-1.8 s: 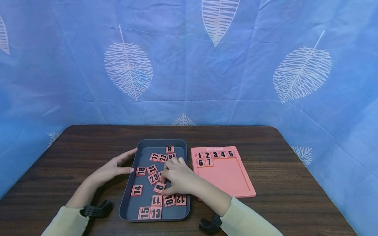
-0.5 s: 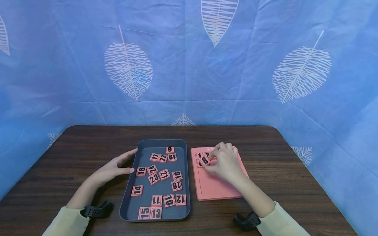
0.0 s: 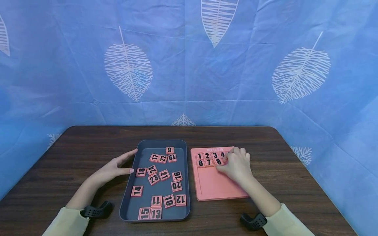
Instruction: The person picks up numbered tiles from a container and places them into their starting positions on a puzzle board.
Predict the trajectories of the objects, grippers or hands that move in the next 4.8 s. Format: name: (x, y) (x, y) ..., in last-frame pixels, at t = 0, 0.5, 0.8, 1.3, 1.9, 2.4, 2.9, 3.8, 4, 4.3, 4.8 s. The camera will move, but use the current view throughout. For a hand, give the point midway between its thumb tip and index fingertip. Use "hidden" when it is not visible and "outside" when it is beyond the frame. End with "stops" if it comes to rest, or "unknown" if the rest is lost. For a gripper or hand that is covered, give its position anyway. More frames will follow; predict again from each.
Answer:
pink number 9 tile: (169, 150) (169, 150) (169, 150) (169, 150) (169, 150) (169, 150) (169, 150) (170, 149) (172, 149) (178, 152) (198, 158)
right hand: (226, 166) (224, 167) (223, 167) (208, 156) (179, 148) (177, 148) (175, 150) (176, 151) (178, 150) (185, 154) (205, 160)

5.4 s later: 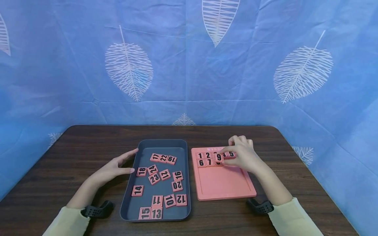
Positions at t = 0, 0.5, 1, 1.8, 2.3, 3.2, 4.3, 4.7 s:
pink number 9 tile: (219, 157) (227, 160) stops
pink number 10 tile: (170, 201) (170, 201) (170, 201) (170, 201) (170, 201) (169, 199) (172, 189) (190, 179)
right hand: (226, 159) (233, 160) (232, 161) (217, 162) (190, 184) (173, 202) (176, 191) (193, 181)

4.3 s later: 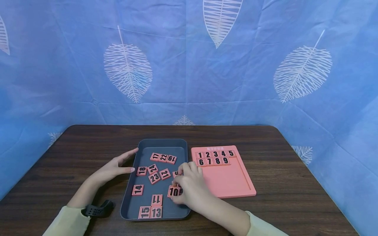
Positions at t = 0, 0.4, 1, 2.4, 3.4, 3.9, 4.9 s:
pink number 10 tile: (174, 191) (191, 181) (219, 169) (234, 160) stops
right hand: (178, 193) (195, 183) (222, 171) (237, 161) (206, 168) (174, 187) (163, 199)

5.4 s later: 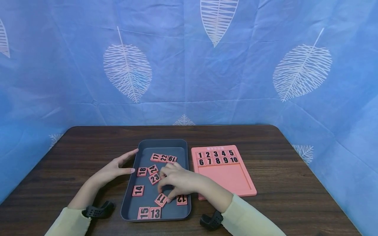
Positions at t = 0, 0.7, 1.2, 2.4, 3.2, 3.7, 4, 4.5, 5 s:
pink number 11 tile: (161, 200) (178, 177) (199, 171) (203, 171) stops
right hand: (167, 198) (185, 181) (206, 175) (211, 175) (193, 177) (182, 189) (184, 192) (184, 198) (182, 198)

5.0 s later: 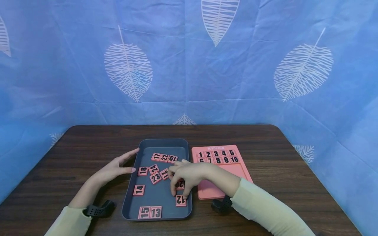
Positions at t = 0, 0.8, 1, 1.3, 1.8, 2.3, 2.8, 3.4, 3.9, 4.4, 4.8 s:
pink number 12 tile: (181, 200) (181, 202) (180, 201) (180, 202) (177, 199) (188, 180) (209, 168) (214, 169) stops
right hand: (183, 198) (184, 200) (184, 200) (185, 201) (184, 200) (194, 184) (214, 172) (220, 172) (220, 170) (219, 168) (201, 167)

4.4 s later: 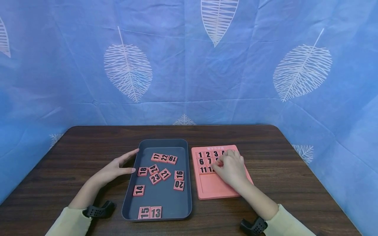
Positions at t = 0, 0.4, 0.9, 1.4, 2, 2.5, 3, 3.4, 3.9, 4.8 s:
pink number 13 tile: (156, 212) (156, 212) (156, 212) (156, 212) (155, 213) (159, 204) (181, 188) (198, 180) (215, 174) (222, 169)
right hand: (218, 168) (200, 167) (174, 184) (164, 208) (162, 212) (167, 204) (188, 189) (206, 182) (221, 175) (228, 170)

